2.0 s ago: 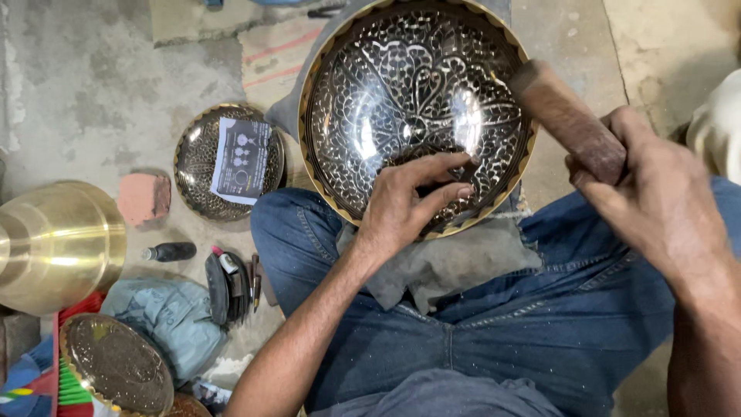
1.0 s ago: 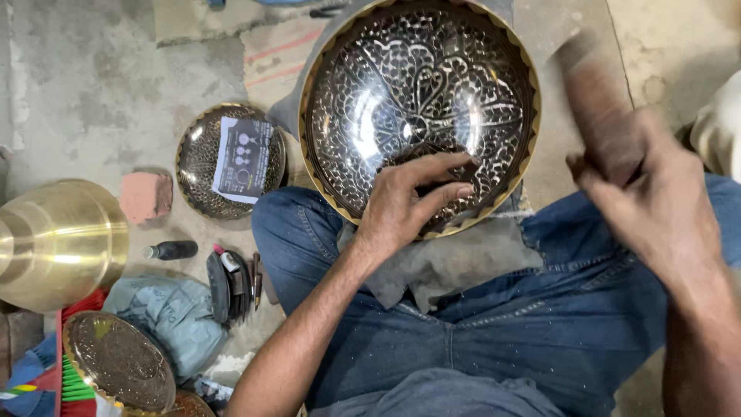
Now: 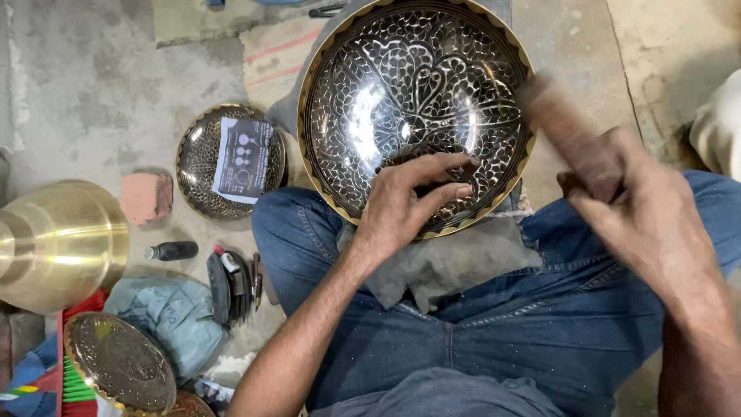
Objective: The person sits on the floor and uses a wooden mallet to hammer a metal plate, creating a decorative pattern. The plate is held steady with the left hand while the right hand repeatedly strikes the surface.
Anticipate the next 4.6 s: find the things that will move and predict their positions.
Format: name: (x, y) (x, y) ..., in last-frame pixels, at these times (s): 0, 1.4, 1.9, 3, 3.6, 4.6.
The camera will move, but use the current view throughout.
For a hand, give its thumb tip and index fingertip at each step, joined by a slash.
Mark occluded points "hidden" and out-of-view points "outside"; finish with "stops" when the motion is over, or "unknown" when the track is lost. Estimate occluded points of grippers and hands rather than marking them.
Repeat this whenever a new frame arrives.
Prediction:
large engraved black and brass plate: (417, 118) (416, 120) (416, 120) (415, 117) (443, 113) (440, 117)
wooden mallet stick: (575, 141) (539, 192) (566, 173) (584, 144) (569, 145) (501, 133)
small metal chisel: (465, 171) (461, 178) (462, 181) (437, 165) (430, 158) (410, 180)
left hand: (462, 196)/(461, 163) (462, 196)/(464, 164) (461, 200)/(464, 169) (439, 181)/(436, 167) (426, 172)/(425, 143) (425, 191)/(409, 179)
right hand: (581, 194)/(596, 168) (566, 237)/(584, 209) (557, 224)/(590, 202) (558, 188)/(594, 186) (532, 181)/(571, 160) (540, 135)/(552, 110)

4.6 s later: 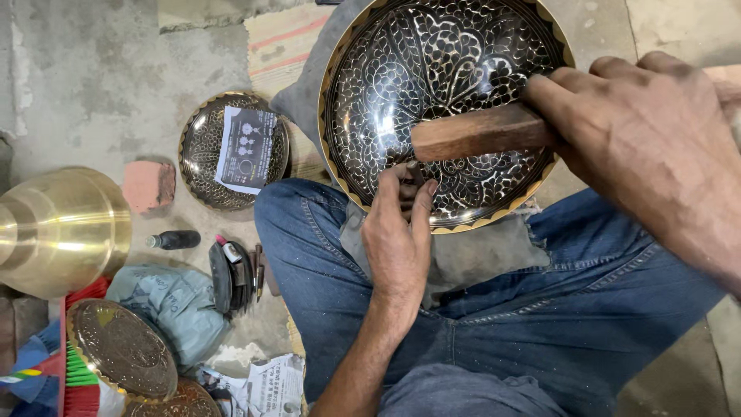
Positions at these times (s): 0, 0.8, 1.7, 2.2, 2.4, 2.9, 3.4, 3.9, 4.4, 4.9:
wooden mallet stick: (509, 127) (489, 136) (468, 108) (467, 82) (468, 79) (469, 78) (484, 140) (489, 142) (485, 112) (499, 146)
right hand: (550, 131)/(563, 106) (531, 124)/(533, 98) (523, 99)/(517, 76) (519, 125)/(528, 89) (514, 117)/(522, 80) (509, 123)/(522, 83) (533, 137)/(529, 118) (535, 148)/(542, 121) (516, 157)/(521, 112) (543, 160)/(552, 130)

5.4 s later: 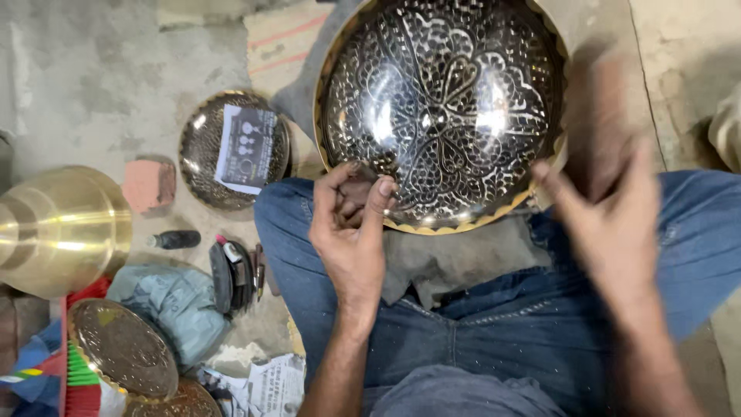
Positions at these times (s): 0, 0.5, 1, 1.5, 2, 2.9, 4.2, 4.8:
large engraved black and brass plate: (440, 111) (408, 107) (414, 109) (435, 105) (408, 111) (408, 110) (397, 113) (395, 112)
wooden mallet stick: (600, 130) (530, 85) (557, 93) (612, 98) (543, 87) (532, 49) (572, 160) (585, 162)
small metal chisel: (368, 177) (477, 161) (465, 158) (418, 148) (499, 156) (508, 114) (494, 159) (490, 162)
left hand: (383, 186)/(359, 167) (484, 180)/(482, 145) (468, 173)/(469, 138) (426, 161)/(414, 133) (501, 175)/(504, 139) (514, 136)/(500, 106) (488, 182)/(496, 149) (490, 181)/(497, 148)
right hand: (541, 170)/(609, 140) (513, 133)/(535, 98) (532, 154)/(556, 125) (556, 140)/(578, 106) (525, 138)/(547, 94) (520, 90)/(537, 53) (575, 224)/(600, 146) (581, 219)/(611, 174)

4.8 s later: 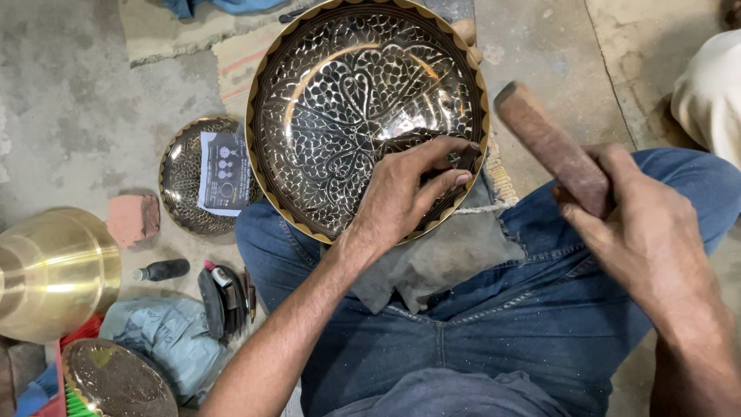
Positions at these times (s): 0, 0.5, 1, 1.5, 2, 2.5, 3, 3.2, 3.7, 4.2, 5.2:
wooden mallet stick: (558, 151) (564, 143) (576, 133) (533, 170) (535, 176) (554, 176) (598, 153) (539, 188) (532, 187) (532, 185) (522, 183)
small metal chisel: (465, 160) (465, 160) (465, 161) (460, 163) (459, 166) (465, 168) (465, 168) (461, 171) (460, 172) stops
left hand: (468, 179)/(471, 146) (464, 182)/(467, 149) (463, 183)/(466, 148) (463, 183)/(463, 146) (462, 185)/(462, 146) (462, 186)/(465, 153) (461, 188)/(466, 157) (462, 189)/(467, 156) (465, 190)/(469, 154) (465, 191)/(466, 157) (458, 192)/(456, 164)
right hand: (561, 206)/(585, 159) (573, 205)/(606, 165) (577, 191)/(607, 144) (561, 216)/(571, 175) (560, 219)/(571, 179) (568, 230)/(590, 185) (567, 213)/(587, 186) (570, 236)/(580, 192) (552, 238)/(566, 195) (561, 236)/(579, 195) (548, 232)/(565, 196)

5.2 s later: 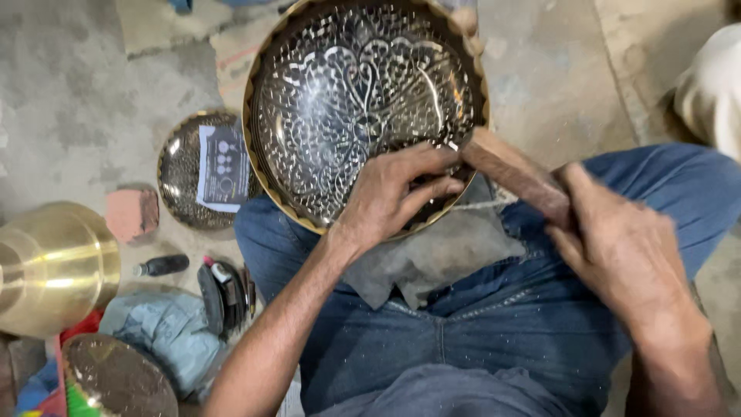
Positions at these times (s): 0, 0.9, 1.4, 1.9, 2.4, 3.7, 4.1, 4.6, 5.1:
large engraved black and brass plate: (366, 116) (411, 107) (406, 107) (405, 110) (401, 115) stops
wooden mallet stick: (523, 178) (514, 155) (505, 151) (520, 158) (505, 168) (584, 118) (531, 155) (502, 170) (510, 166)
small metal chisel: (457, 170) (389, 130) (398, 144) (434, 156) stops
left hand: (459, 188)/(457, 160) (397, 142)/(390, 112) (402, 157)/(394, 133) (439, 179)/(436, 143) (433, 182)/(432, 148) stops
right hand: (548, 228)/(567, 192) (490, 196)/(510, 178) (479, 192)/(510, 175) (508, 200)/(542, 161) (527, 223)/(542, 162) (547, 160)/(592, 142) (542, 205)/(566, 172) (541, 207)/(551, 180) (534, 201)/(551, 179)

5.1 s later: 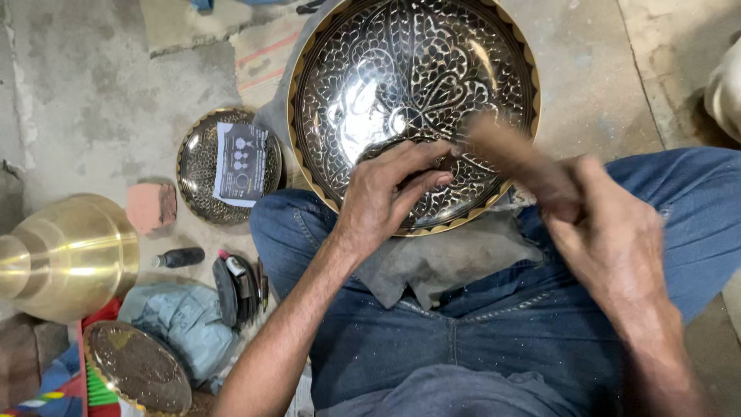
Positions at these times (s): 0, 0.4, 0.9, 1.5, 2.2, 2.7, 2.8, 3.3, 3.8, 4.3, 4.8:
wooden mallet stick: (527, 168) (515, 179) (551, 158) (548, 167) (564, 158) (515, 182) (546, 169) (577, 153) (528, 168) (505, 157) (480, 136)
small metal chisel: (448, 162) (445, 167) (452, 165) (453, 165) (454, 166) (448, 169) (454, 167) (453, 167) (435, 158) (426, 160) (412, 163)
left hand: (448, 181)/(449, 146) (448, 183)/(448, 146) (447, 183)/(452, 150) (450, 183)/(458, 149) (447, 184)/(456, 151) (451, 182)/(454, 148) (446, 183)/(457, 151) (445, 189)/(456, 155) (438, 178)/(437, 145) (431, 176)/(427, 144) (413, 176)/(401, 152)
right hand: (551, 204)/(570, 181) (547, 214)/(557, 180) (541, 205)/(577, 187) (549, 210)/(580, 184) (543, 205)/(580, 184) (544, 223)/(556, 190) (557, 208)/(585, 182) (548, 199)/(593, 191) (551, 210)/(559, 167) (554, 190)/(555, 149) (533, 157)/(527, 116)

